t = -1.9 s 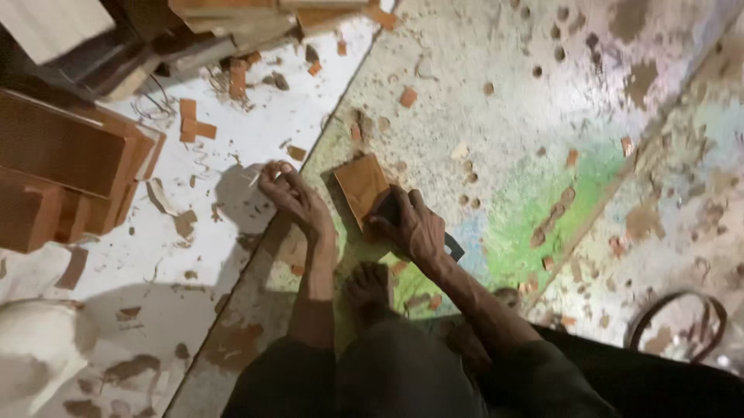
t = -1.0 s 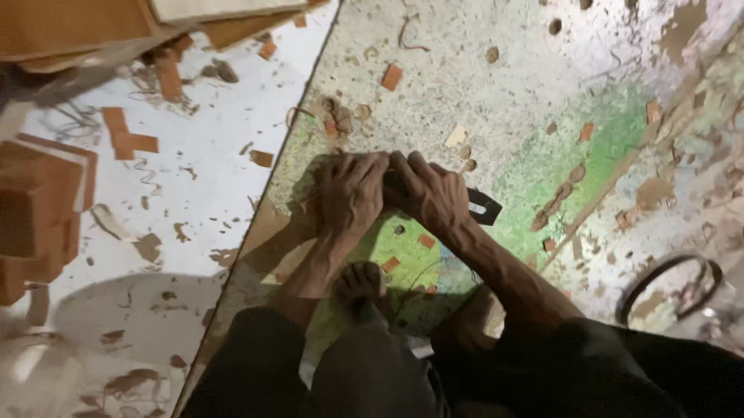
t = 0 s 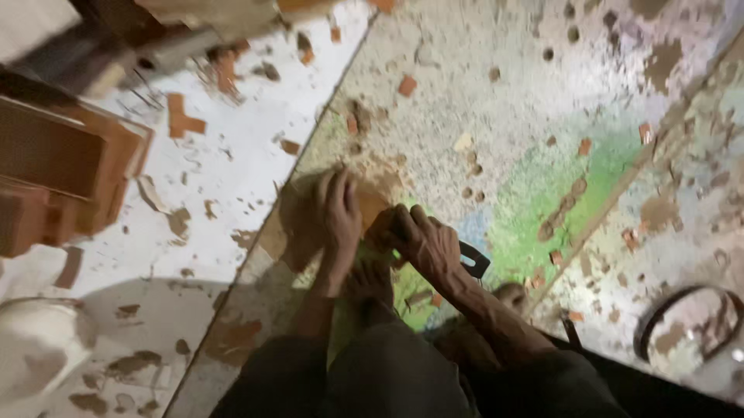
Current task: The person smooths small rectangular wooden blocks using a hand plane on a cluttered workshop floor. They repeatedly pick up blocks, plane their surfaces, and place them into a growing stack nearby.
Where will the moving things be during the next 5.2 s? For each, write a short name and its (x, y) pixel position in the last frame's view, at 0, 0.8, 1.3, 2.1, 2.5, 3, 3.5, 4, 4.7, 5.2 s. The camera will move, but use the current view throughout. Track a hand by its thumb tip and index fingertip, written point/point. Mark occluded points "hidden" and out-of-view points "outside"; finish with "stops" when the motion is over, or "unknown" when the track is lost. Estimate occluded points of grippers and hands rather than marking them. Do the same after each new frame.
small light-brown wooden block: (364, 211) (375, 211) (366, 199) (386, 195) (369, 188) (362, 192) (350, 192) (348, 201) (348, 207) (360, 208)
black slotted plane blade: (439, 242) (448, 189) (441, 184) (450, 251) (438, 221) (460, 178) (450, 208) (445, 196) (421, 196) (553, 167)
left hand: (350, 182)/(345, 165) (384, 172)/(394, 155) (393, 165)/(381, 161) (383, 172)/(363, 151) (391, 170)/(394, 153) (393, 173)/(396, 158) (394, 197)/(394, 156) (389, 209)/(381, 160) (362, 195)/(352, 162) (447, 264)/(472, 224)
right hand: (389, 232)/(401, 210) (391, 190)/(400, 163) (382, 174)/(396, 151) (406, 227)/(430, 205) (397, 200)/(416, 181) (403, 182)/(409, 158) (401, 202)/(406, 178) (396, 201)/(392, 184) (382, 187)/(377, 173) (527, 161)/(556, 147)

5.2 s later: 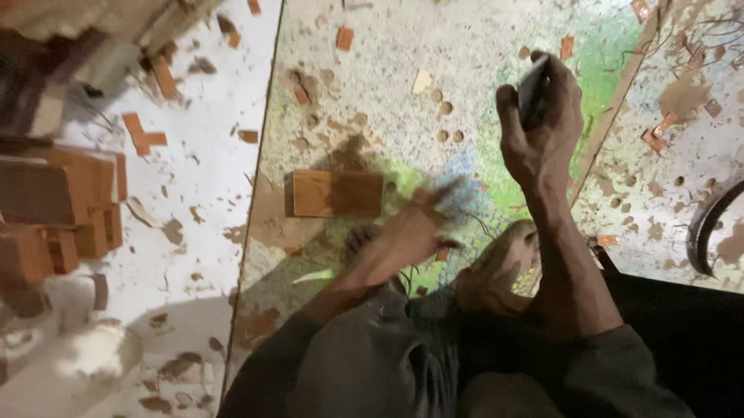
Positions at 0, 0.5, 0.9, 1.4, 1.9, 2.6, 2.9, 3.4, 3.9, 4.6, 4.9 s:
small light-brown wooden block: (337, 194) (344, 176) (356, 189) (359, 171) (341, 160) (346, 152) (345, 155) (346, 155) (341, 153) (340, 165) (337, 169)
black slotted plane blade: (534, 93) (437, 162) (400, 190) (409, 181) (431, 205) (386, 105) (396, 128) (402, 123) (392, 84) (428, 155) (430, 147)
left hand: (444, 231)/(459, 181) (355, 211)/(349, 150) (331, 184)/(334, 147) (338, 168)/(344, 149) (332, 127)/(327, 110) (314, 116)/(310, 94) (320, 117)/(312, 95) (330, 104)/(327, 101) (241, 121)/(239, 116) (361, 136)/(365, 119) (372, 153)/(374, 133)
right hand: (499, 94)/(533, 68) (416, 163)/(418, 138) (385, 198)/(381, 171) (389, 190)/(401, 165) (380, 198)/(403, 166) (329, 115)/(326, 91) (342, 136)/(338, 113) (347, 125)/(351, 102) (346, 125)/(335, 103) (374, 146)/(384, 122) (379, 156)/(380, 123)

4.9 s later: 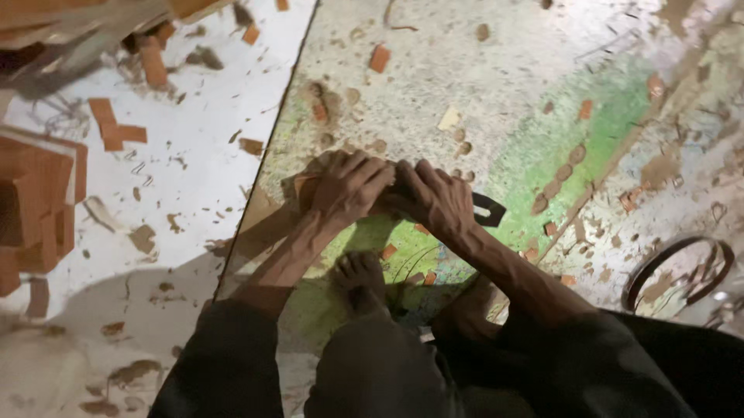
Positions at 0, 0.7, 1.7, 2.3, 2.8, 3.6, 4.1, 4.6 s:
small light-brown wooden block: (339, 195) (353, 194) (362, 221) (350, 217) (350, 201) (331, 201) (336, 207) (319, 209)
black slotted plane blade: (449, 200) (433, 237) (418, 240) (431, 157) (436, 223) (428, 220) (459, 164) (506, 218)
left hand: (381, 186)/(388, 167) (340, 165)/(336, 147) (369, 171)/(366, 170) (347, 174)/(346, 172) (355, 178)/(356, 158) (366, 172)/(371, 160) (289, 184)/(264, 165) (404, 229)/(403, 178)
right hand: (393, 196)/(400, 164) (379, 231)/(386, 208) (366, 224)/(381, 203) (382, 185)/(376, 167) (376, 206)/(390, 185) (371, 198)/(387, 175) (428, 164)/(438, 146) (545, 170)/(536, 180)

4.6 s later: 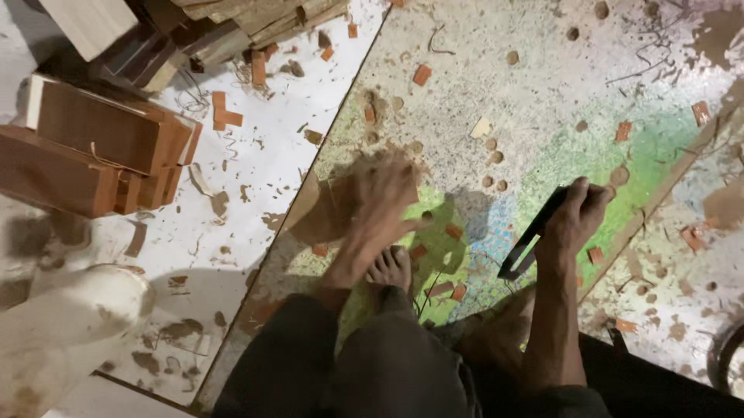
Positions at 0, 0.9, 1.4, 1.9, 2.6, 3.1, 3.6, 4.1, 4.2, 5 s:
small light-brown wooden block: (355, 195) (406, 178) (207, 255) stops
black slotted plane blade: (537, 228) (511, 224) (446, 214) (428, 219) (435, 216) (438, 260) (466, 224) (433, 187) (428, 182) (445, 218)
dark-brown wooden block: (53, 172) (53, 172) (53, 172) (27, 187) outside (377, 208) (382, 206) (384, 197) (385, 196) (354, 170)
left hand: (431, 225)/(431, 171) (383, 168)/(378, 161) (71, 172)/outside (17, 169)/outside (69, 164)/outside (371, 224)/(380, 189) (389, 190)/(383, 182) (391, 192)/(386, 187) (389, 193)/(385, 187) (429, 184)/(422, 193)
right hand: (576, 178)/(568, 190) (550, 176)/(539, 186) (483, 161)/(449, 175) (435, 183)/(425, 184) (430, 180)/(422, 181) (444, 234)/(445, 222) (473, 242)/(469, 219) (439, 189)/(436, 185) (438, 175)/(443, 186) (470, 228)/(469, 217)

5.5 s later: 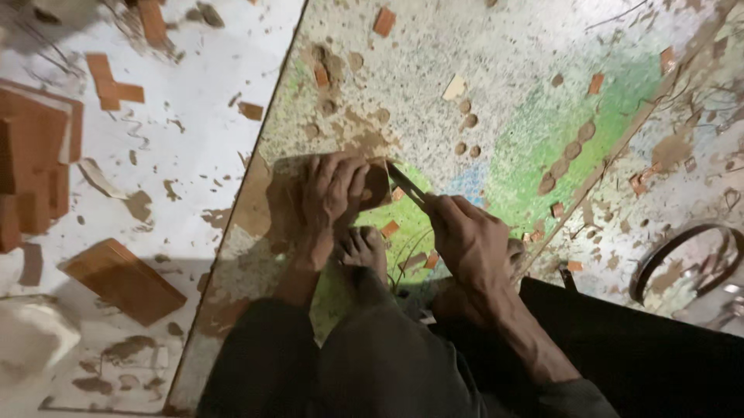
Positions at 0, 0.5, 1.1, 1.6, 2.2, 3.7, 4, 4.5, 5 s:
black slotted plane blade: (418, 196) (396, 164) (414, 208) (502, 228) (551, 241) (440, 302) (443, 274) (573, 122) (434, 16)
dark-brown wooden block: (346, 186) (344, 182) (344, 198) (358, 188) (378, 237) (393, 313) (392, 285) (348, 128) (356, 122)
left hand: (366, 172)/(364, 166) (363, 167)/(358, 164) (413, 198)/(401, 159) (393, 205)/(371, 147) (388, 284)/(398, 185) (382, 336)/(436, 237) (398, 297)/(428, 218) (366, 185)/(333, 148) (380, 177)/(348, 120)
right hand: (429, 207)/(427, 199) (413, 163)/(407, 166) (451, 229)/(429, 221) (483, 220)/(491, 182) (525, 230)/(552, 196) (407, 332)/(438, 271) (418, 307)/(436, 256) (512, 183)/(514, 174) (394, 69)/(398, 58)

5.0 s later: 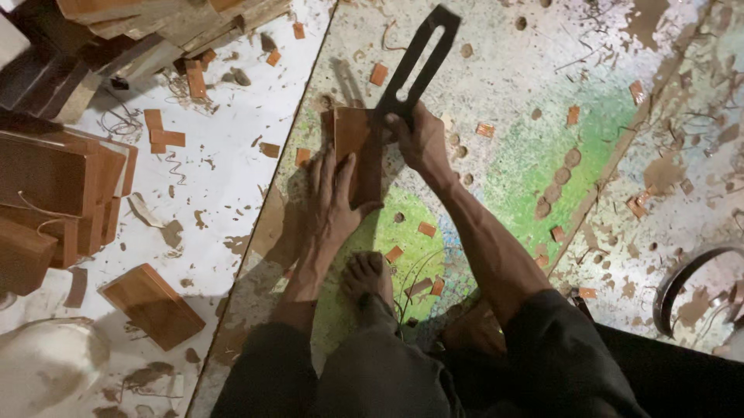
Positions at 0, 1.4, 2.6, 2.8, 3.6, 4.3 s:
black slotted plane blade: (418, 67) (441, 215) (438, 231) (438, 244) (438, 124) (441, 192)
dark-brown wooden block: (357, 157) (360, 159) (366, 187) (377, 187) (371, 186) (378, 202)
left hand: (382, 207)/(350, 156) (322, 125)/(301, 112) (365, 158)/(348, 147) (367, 153)/(363, 135) (375, 154)/(350, 119) (375, 152)/(376, 146)
right hand: (388, 112)/(391, 103) (416, 227)/(448, 188) (403, 233)/(436, 195) (388, 220)/(412, 194) (382, 161)/(375, 134) (384, 184)/(394, 164)

